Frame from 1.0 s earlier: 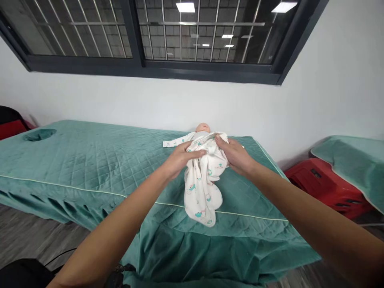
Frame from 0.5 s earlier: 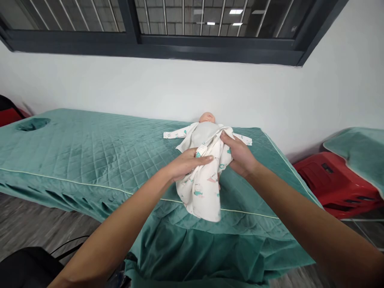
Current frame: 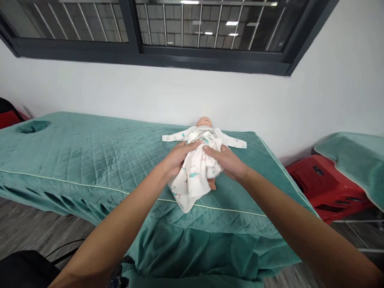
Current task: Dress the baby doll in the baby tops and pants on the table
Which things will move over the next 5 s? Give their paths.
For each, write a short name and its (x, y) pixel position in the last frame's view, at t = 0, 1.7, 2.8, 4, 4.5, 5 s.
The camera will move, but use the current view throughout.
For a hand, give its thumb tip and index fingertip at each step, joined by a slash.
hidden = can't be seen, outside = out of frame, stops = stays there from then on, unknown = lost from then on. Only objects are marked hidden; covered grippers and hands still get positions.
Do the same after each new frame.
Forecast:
white patterned baby pants: (195, 170) (203, 194) (209, 172) (200, 166) stops
left hand: (205, 142)/(207, 144) (217, 179)/(217, 178) (210, 156)/(213, 155) (209, 149)/(207, 148) (204, 153)/(202, 152) (204, 148)/(201, 150)

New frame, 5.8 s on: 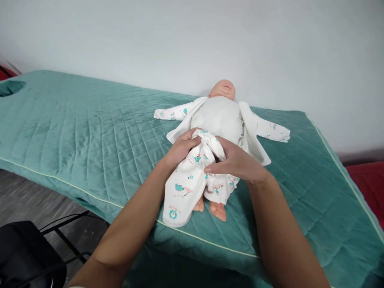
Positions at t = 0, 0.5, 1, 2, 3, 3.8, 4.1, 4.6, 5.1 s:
white patterned baby pants: (198, 172) (204, 171) (202, 169) (211, 169) (211, 169) (211, 175) (209, 187) (211, 209) (198, 211)
left hand: (206, 137)/(206, 137) (212, 150)/(212, 145) (206, 141)/(206, 134) (208, 148)/(214, 142) (206, 148)/(212, 144) (208, 165)/(209, 154) (206, 179)/(209, 174) (204, 216)/(207, 200) (185, 226)/(183, 211)
right hand: (204, 167)/(199, 142) (214, 144)/(207, 139) (206, 153)/(200, 148) (208, 142)/(204, 138) (214, 153)/(207, 145) (206, 156)/(201, 151) (202, 170)/(209, 167) (213, 176)/(202, 177) (205, 194)/(199, 189)

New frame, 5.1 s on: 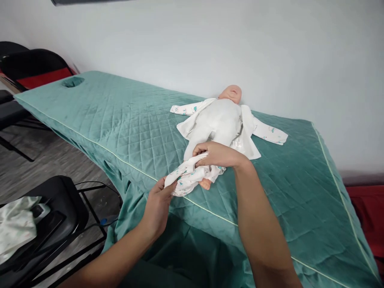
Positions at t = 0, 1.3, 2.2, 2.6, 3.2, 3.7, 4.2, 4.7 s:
white patterned baby pants: (191, 175) (190, 163) (190, 163) (192, 163) (198, 155) (198, 157) (199, 158) (197, 163)
left hand: (179, 180)/(180, 175) (181, 151)/(181, 151) (178, 160)/(185, 166) (181, 152)/(180, 161) (184, 142)/(179, 144) (176, 142)/(176, 139) (180, 145)/(182, 144) (185, 154)/(189, 153)
right hand: (197, 164)/(194, 161) (194, 158)/(198, 158) (192, 155)/(193, 155) (194, 154)/(192, 154) (200, 144)/(197, 143) (198, 142)/(199, 142) (204, 135)/(203, 137) (199, 141)/(201, 139)

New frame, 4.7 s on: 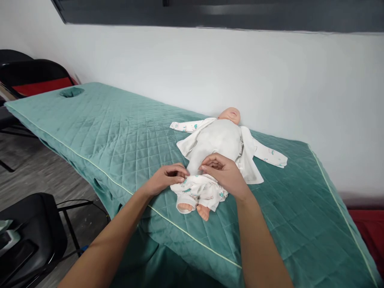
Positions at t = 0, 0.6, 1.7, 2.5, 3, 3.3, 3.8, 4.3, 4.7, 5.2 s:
white patterned baby pants: (198, 191) (193, 189) (201, 176) (200, 175) (205, 172) (206, 174) stops
left hand: (185, 180)/(188, 177) (186, 168)/(182, 168) (192, 149)/(189, 152) (208, 146)/(207, 149) (197, 139)/(195, 143) (198, 142)/(196, 146) (204, 132)/(202, 135) (197, 144)/(198, 144) (191, 153)/(194, 149) (196, 143)/(193, 140)
right hand: (201, 166)/(203, 164) (196, 187)/(196, 185) (225, 157)/(228, 156) (222, 155)/(222, 159) (234, 154)/(236, 156) (234, 154)/(238, 154) (238, 153)/(243, 155) (230, 162)/(235, 157) (229, 163)/(234, 157) (232, 160)/(233, 158)

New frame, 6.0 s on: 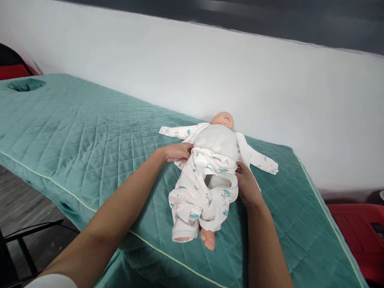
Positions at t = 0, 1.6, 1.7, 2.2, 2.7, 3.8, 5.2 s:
right hand: (225, 168)/(227, 162) (220, 170)/(222, 161) (222, 169)/(224, 162) (230, 166)/(235, 162) (226, 166)/(230, 169) (235, 153)/(238, 154) (228, 158)/(230, 155)

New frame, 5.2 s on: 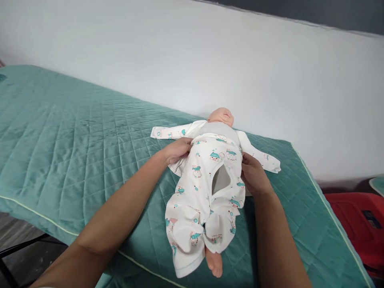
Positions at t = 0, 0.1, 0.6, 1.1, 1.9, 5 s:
left hand: (197, 152)/(201, 149) (197, 154)/(203, 148) (196, 154)/(200, 147) (199, 155)/(205, 146) (202, 148)/(207, 144) (197, 139)/(197, 137)
right hand: (231, 161)/(232, 156) (231, 161)/(232, 155) (233, 158)/(233, 156) (230, 164)/(229, 160) (230, 156)/(227, 151) (239, 150)/(238, 147)

